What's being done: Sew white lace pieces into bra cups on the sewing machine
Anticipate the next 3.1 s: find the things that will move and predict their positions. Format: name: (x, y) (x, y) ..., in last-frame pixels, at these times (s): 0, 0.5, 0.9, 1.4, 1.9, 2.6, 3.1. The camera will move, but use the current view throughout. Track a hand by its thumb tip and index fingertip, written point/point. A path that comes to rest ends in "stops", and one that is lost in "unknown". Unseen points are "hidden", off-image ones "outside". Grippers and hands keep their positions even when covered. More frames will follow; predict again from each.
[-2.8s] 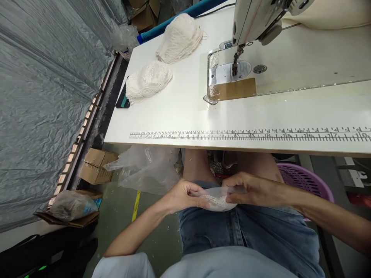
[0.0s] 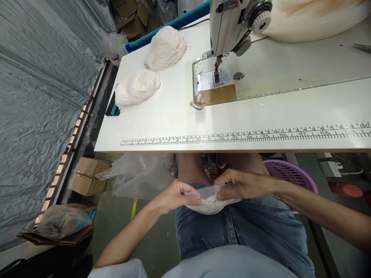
white lace bra cup piece: (209, 202) (208, 203) (224, 149) (243, 71) (228, 116) (219, 116) (228, 119)
left hand: (207, 205)/(204, 201) (208, 204)/(204, 202) (229, 138)/(210, 147) (253, 39)/(239, 59) (219, 140)/(223, 140) (215, 143)/(222, 143) (216, 142)/(221, 143)

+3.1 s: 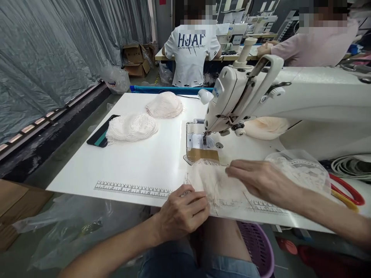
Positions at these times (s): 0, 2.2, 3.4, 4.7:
right hand: (239, 168)/(228, 177) (252, 247)/(245, 229) (232, 211)/(219, 210) (229, 217)/(216, 217)

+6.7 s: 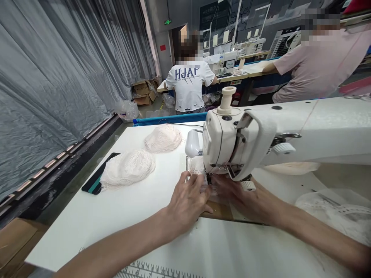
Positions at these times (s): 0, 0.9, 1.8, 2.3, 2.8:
white lace bra cup piece: (202, 171) (211, 180) (186, 180) outside hidden
left hand: (218, 205)/(210, 189) (196, 195)/(201, 204) (166, 190)/(170, 200) unknown

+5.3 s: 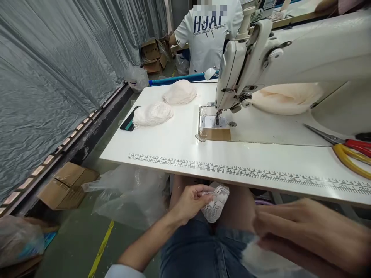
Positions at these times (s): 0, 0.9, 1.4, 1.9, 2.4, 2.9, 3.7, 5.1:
white lace bra cup piece: (216, 203) (210, 223) (213, 228) (211, 228) (208, 230) stops
left hand: (220, 197)/(218, 191) (217, 216)/(219, 214) (211, 225)/(214, 224) (200, 225)/(204, 226) (210, 234)/(208, 232) (204, 245)/(205, 236) (211, 242)/(204, 237) (206, 238)/(203, 235)

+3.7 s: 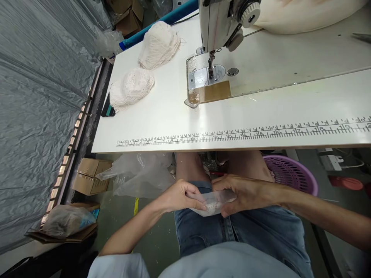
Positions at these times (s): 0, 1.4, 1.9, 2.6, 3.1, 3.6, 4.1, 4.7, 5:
white lace bra cup piece: (210, 204) (208, 203) (210, 205) (211, 202) (214, 204) (216, 204) (217, 205) (221, 200) (220, 199)
left hand: (212, 211)/(206, 207) (206, 210)/(206, 204) (209, 212)/(209, 205) (208, 209)/(208, 203) (214, 209)/(213, 202) (215, 208)/(213, 202) (215, 209)/(215, 202) (222, 209)/(221, 201) (220, 207)/(218, 196)
right hand: (222, 215)/(222, 209) (219, 204)/(222, 208) (224, 209)/(223, 211) (223, 207)/(224, 209) (230, 209)/(229, 210) (228, 205)/(232, 209) (233, 208)/(233, 212) (226, 204)/(232, 207) (229, 204)/(231, 206)

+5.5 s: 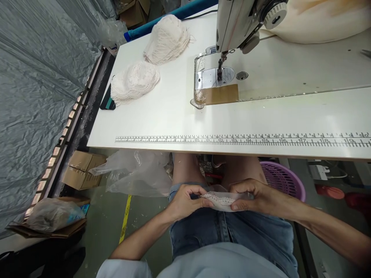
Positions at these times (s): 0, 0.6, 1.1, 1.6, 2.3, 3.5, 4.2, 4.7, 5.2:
white lace bra cup piece: (221, 201) (223, 205) (223, 205) (222, 204) (220, 203) (222, 198) (221, 198) (188, 169) (138, 113)
white lace bra cup piece: hidden hidden hidden hidden hidden hidden hidden (222, 189) (236, 193)
left hand: (217, 202)/(212, 201) (220, 209)/(217, 203) (219, 208)/(217, 204) (222, 207)/(217, 204) (224, 201)/(221, 204) (216, 200)/(214, 192) (216, 201)/(213, 195) (177, 161)/(171, 158) (241, 203)/(238, 169)
right hand: (231, 208)/(236, 211) (236, 217)/(237, 216) (238, 215)/(239, 216) (231, 211)/(241, 214) (228, 205)/(236, 209) (231, 201)/(234, 204) (228, 207)/(220, 188) (233, 184)/(238, 185) (239, 189)/(234, 189)

